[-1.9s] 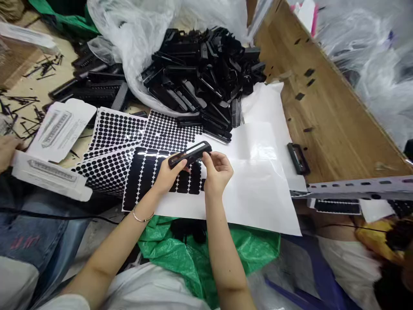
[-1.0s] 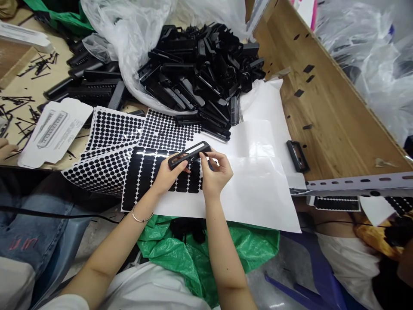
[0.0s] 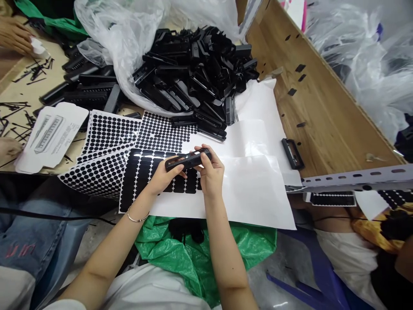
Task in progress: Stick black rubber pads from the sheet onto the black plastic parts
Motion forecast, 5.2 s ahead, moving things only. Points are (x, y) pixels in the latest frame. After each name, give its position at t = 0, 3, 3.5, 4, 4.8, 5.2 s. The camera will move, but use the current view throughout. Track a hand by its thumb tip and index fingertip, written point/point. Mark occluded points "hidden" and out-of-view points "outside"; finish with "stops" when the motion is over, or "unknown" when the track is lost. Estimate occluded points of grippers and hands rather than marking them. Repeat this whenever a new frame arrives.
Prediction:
black plastic part: (212, 133) (212, 133) (212, 133) (215, 125) (187, 152) (187, 151)

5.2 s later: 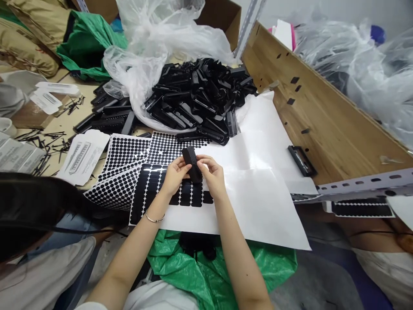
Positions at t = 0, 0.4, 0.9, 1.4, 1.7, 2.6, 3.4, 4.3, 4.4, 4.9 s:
oval black rubber pad: hidden hidden hidden hidden hidden (214, 180) (206, 177) (200, 177) stops
right hand: (198, 162)/(198, 166) (198, 164)/(197, 167) (197, 165)/(197, 168) (196, 165)/(204, 169) (202, 171)/(207, 159) (216, 177)/(216, 179) (210, 176)/(209, 178) (204, 176)/(204, 178) stops

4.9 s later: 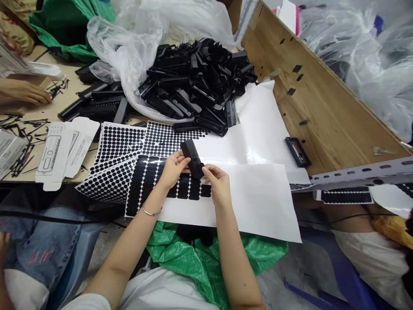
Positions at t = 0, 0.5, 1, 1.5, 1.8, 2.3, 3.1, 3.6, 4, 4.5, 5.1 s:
black plastic part: (192, 159) (193, 158) (183, 155) (182, 152) (184, 151) (204, 169) hidden hidden hidden hidden hidden
black plastic part: hidden hidden hidden hidden hidden hidden (210, 121) (191, 147) (179, 148) (183, 149) (186, 151)
oval black rubber pad: (201, 166) (213, 166) (228, 166) (223, 174) (223, 168) stops
left hand: (192, 157)/(190, 154) (197, 164)/(191, 154) (189, 159)/(188, 153) (192, 164)/(185, 150) (194, 160)/(185, 142) (169, 140)/(182, 142) (186, 144)/(187, 146) (192, 151)/(180, 145) (179, 145)/(172, 139) (184, 147)/(179, 140) (188, 149)/(181, 143)
right hand: (202, 167)/(203, 169) (201, 168)/(202, 172) (228, 167)/(227, 170) (223, 170)/(225, 172) (214, 160)/(218, 149) (221, 180)/(219, 169) (214, 123)/(212, 120) (194, 157)/(187, 159) (197, 143)/(193, 146) (194, 137)/(193, 142) (195, 148)/(192, 150)

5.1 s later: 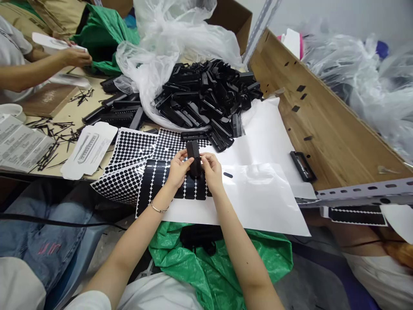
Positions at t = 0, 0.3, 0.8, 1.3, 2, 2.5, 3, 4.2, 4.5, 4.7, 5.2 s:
black plastic part: (194, 158) (194, 159) (194, 160) (196, 160) (202, 163) (206, 167) (205, 166) stops
oval black rubber pad: (228, 175) (228, 175) (228, 175) (230, 176) (216, 169) (213, 172) (212, 171) (218, 180) (214, 177) hidden hidden
left hand: (195, 157)/(189, 151) (195, 157)/(189, 150) (195, 157)/(190, 150) (196, 159)/(191, 154) (202, 162)/(200, 161) (206, 165)/(203, 164) (206, 165)/(203, 163) (201, 163)/(198, 160) (202, 165)/(199, 162) stops
right hand: (201, 157)/(199, 158) (200, 156)/(198, 158) (197, 157)/(204, 158) (226, 176)/(227, 178) (218, 168)/(215, 174) (215, 173)/(214, 178) (214, 173)/(213, 178) (211, 187)/(231, 168) (221, 176)/(213, 167) (213, 181)/(213, 174) (213, 179)/(213, 178)

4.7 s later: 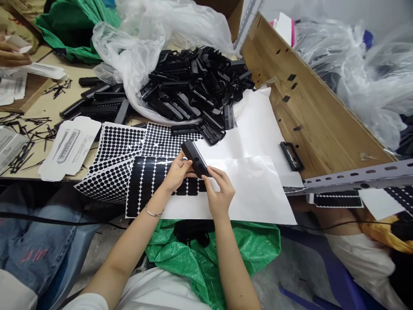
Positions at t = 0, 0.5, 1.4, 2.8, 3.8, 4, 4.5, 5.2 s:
oval black rubber pad: hidden hidden (216, 175) (201, 165) (201, 166) (201, 165) (201, 167) hidden
right hand: (205, 175)/(205, 167) (205, 172)/(205, 171) (218, 173)/(214, 177) (204, 166)/(204, 172) (204, 166)/(204, 172) (203, 167)/(204, 172) (203, 167)/(207, 174) (196, 170)/(196, 159)

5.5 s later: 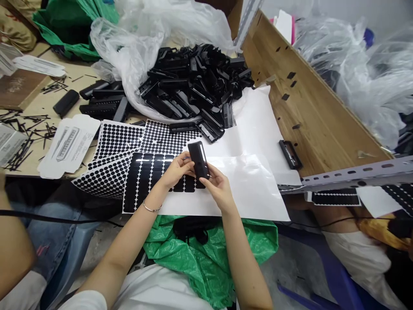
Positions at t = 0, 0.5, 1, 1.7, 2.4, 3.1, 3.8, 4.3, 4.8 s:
black plastic part: (208, 132) (208, 132) (182, 143) (189, 157) (186, 153) (186, 155) (185, 155) (190, 158) (189, 155)
left hand: (196, 161)/(194, 156) (179, 146)/(180, 149) (178, 144)/(182, 143) (186, 155)/(185, 152) (183, 151)/(183, 152) (186, 153)/(186, 153) (186, 152)/(185, 153) (190, 157)/(189, 156) (186, 152)/(185, 153)
right hand: (201, 176)/(204, 159) (210, 192)/(203, 177) (192, 139)/(187, 138) (187, 142)/(186, 140) (194, 150)/(195, 153) (192, 154)/(193, 157) (190, 153)/(191, 157) (191, 160)/(206, 145) (209, 166)/(204, 165)

